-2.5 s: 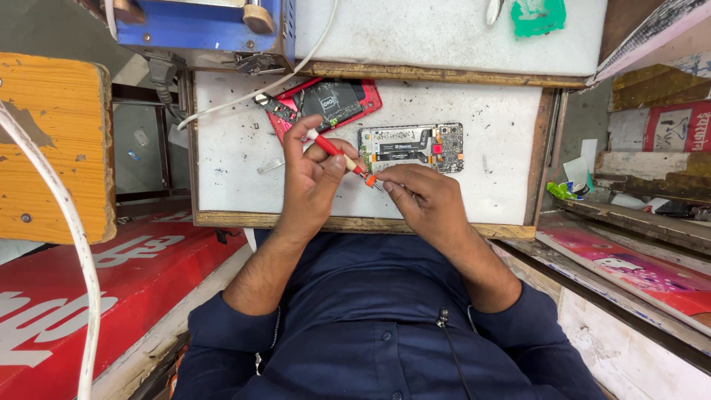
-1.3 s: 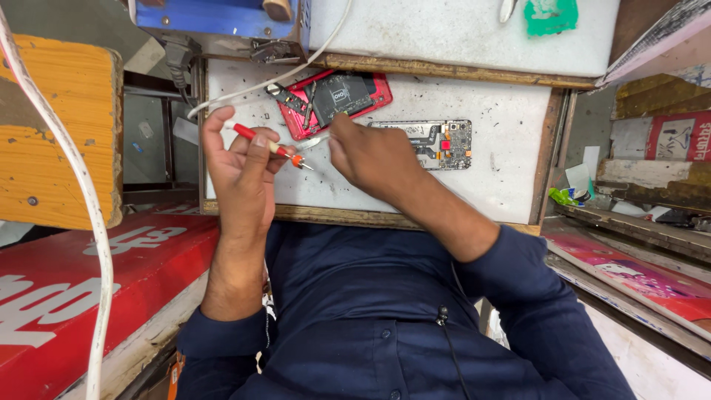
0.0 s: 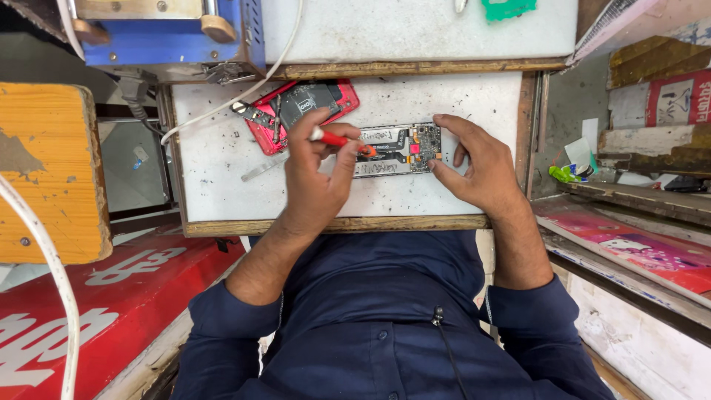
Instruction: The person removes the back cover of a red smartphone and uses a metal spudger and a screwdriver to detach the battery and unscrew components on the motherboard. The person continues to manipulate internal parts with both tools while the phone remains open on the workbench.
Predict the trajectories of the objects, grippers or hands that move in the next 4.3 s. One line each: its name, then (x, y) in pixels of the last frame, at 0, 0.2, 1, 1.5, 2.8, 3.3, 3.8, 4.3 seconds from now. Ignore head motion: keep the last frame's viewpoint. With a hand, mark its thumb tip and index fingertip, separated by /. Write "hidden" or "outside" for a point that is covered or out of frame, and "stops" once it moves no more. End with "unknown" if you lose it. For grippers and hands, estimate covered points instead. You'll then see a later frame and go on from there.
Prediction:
red precision screwdriver: (343, 143) (366, 134) (394, 119) (394, 122) hidden hidden (417, 117) hidden
left hand: (352, 145)/(325, 113) (376, 139)/(357, 100) (404, 126)/(400, 94) (405, 127)/(402, 98) (419, 129)/(437, 101) (411, 118)/(439, 88) (421, 120)/(435, 82) (416, 124)/(431, 86)
right hand: (433, 163)/(439, 118) (436, 159)/(438, 119) (426, 158)/(425, 141) (457, 135)/(446, 123) (456, 134)/(445, 122) (449, 137)/(440, 126) stops

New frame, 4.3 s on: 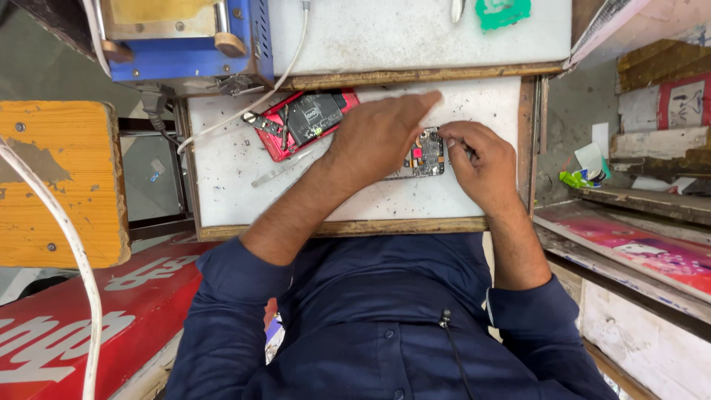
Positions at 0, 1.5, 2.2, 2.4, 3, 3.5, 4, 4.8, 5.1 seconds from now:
red precision screwdriver: hidden (328, 155) (333, 169) (334, 172) (333, 197) (298, 168) (334, 168) (418, 158) (421, 160)
left hand: (420, 130)/(434, 93) (338, 155)/(311, 132) (344, 170)/(316, 148) (346, 173)/(318, 150) (340, 195)/(313, 173) (307, 169)/(279, 135) (345, 169)/(332, 133) (433, 171)/(425, 128) (436, 169)/(432, 131)
right hand: (454, 139)/(445, 129) (420, 138)/(418, 127) (430, 132)/(431, 123) (413, 122)/(420, 116) (314, 138)/(304, 127) (452, 168)/(451, 121) (443, 184)/(439, 133) stops

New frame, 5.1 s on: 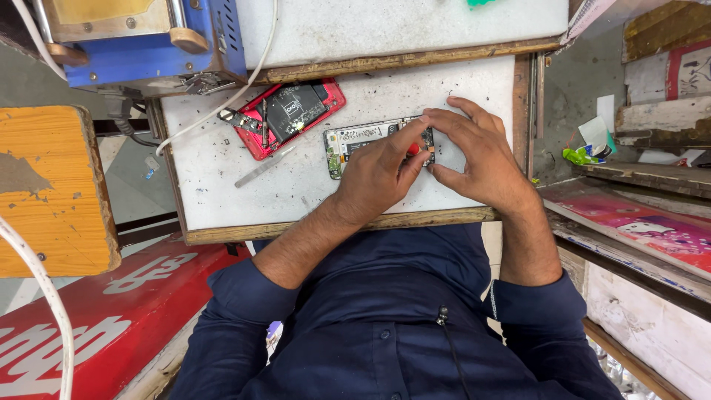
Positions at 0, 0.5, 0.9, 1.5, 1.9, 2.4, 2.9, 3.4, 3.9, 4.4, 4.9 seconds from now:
red precision screwdriver: (413, 149) (427, 158) hidden hidden hidden hidden hidden (403, 138) (408, 142) (417, 148) (411, 141)
left hand: (430, 157)/(423, 118) (430, 163)/(436, 137) (432, 170)/(448, 149) (428, 164)/(466, 145) (434, 160)/(459, 129) (447, 156)/(470, 124) (441, 157)/(462, 120) (420, 149)/(404, 106) (425, 153)/(413, 113) (431, 158)/(432, 128) (444, 158)/(465, 132)
right hand: (432, 170)/(426, 118) (433, 170)/(424, 120) (433, 171)/(424, 121) (433, 170)/(424, 119) (446, 161)/(432, 111) (455, 155)/(457, 131) (442, 163)/(446, 147) (438, 164)/(436, 152) (436, 163)/(438, 152) (438, 165)/(441, 146) (441, 164)/(449, 150)

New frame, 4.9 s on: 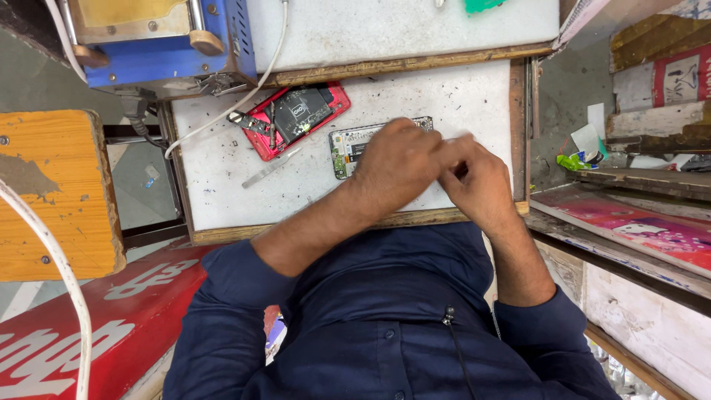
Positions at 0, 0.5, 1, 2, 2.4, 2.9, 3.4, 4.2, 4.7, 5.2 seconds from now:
red precision screwdriver: (412, 144) (407, 137) (243, 128) (417, 159) (428, 156) (442, 153) (447, 151) hidden hidden hidden
left hand: (443, 161)/(463, 136) (428, 145)/(412, 106) (258, 129)/(236, 108) (429, 169)/(425, 130) (431, 174)/(444, 150) (441, 173)/(462, 163) (440, 168)/(460, 152) (447, 164)/(464, 145) (438, 166)/(456, 146) (427, 167)/(454, 141)

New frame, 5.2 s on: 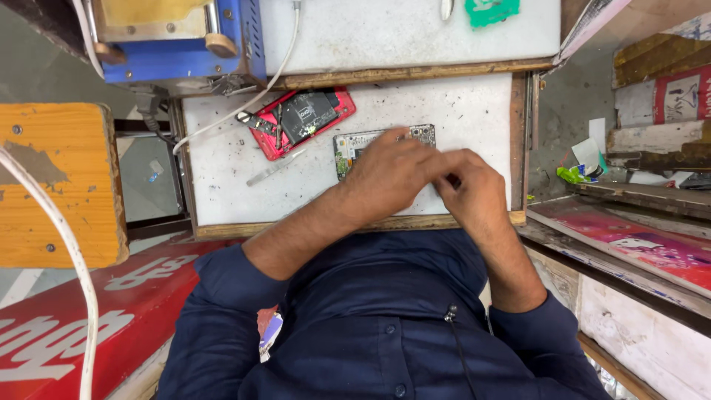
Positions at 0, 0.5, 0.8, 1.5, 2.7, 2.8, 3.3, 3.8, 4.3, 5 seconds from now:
red precision screwdriver: hidden (412, 154) (379, 149) (365, 169) (361, 173) (362, 172) (361, 173) (415, 161) (425, 165) hidden
left hand: (428, 173)/(455, 149) (430, 162)/(421, 130) (398, 155)/(379, 124) (382, 173)/(359, 143) (378, 176)/(356, 150) (379, 176)/(356, 149) (380, 176)/(356, 149) (432, 171)/(418, 139) (439, 173)/(435, 144) (452, 177)/(469, 158)
right hand: (435, 176)/(442, 164) (432, 175)/(436, 163) (431, 176)/(433, 167) (435, 177)/(439, 164) (444, 176)/(448, 166) (443, 177)/(450, 168) (443, 176)/(452, 170) (445, 179)/(452, 172) (440, 179)/(450, 172) (444, 181)/(456, 173)

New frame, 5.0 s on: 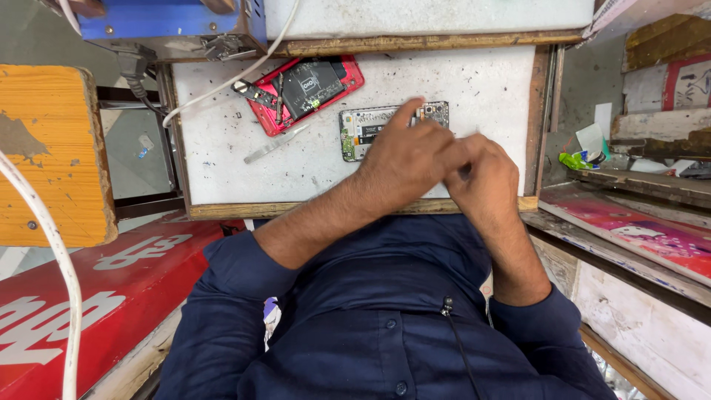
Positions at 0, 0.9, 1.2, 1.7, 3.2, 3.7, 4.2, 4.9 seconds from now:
red precision screwdriver: hidden hidden (393, 130) (389, 143) hidden (459, 151) (368, 138) (238, 118)
left hand: (458, 159)/(477, 139) (457, 151)/(453, 115) (412, 137)/(392, 103) (409, 149)/(389, 114) (451, 171)/(481, 154) (461, 161)/(480, 148) (444, 142)/(443, 111) (252, 116)/(209, 96)
right hand: (448, 164)/(461, 156) (445, 159)/(456, 154) (446, 158)/(453, 153) (450, 154)/(456, 149) (452, 161)/(458, 152) (450, 163)/(460, 153) (445, 156)/(452, 150) (306, 115)/(303, 107)

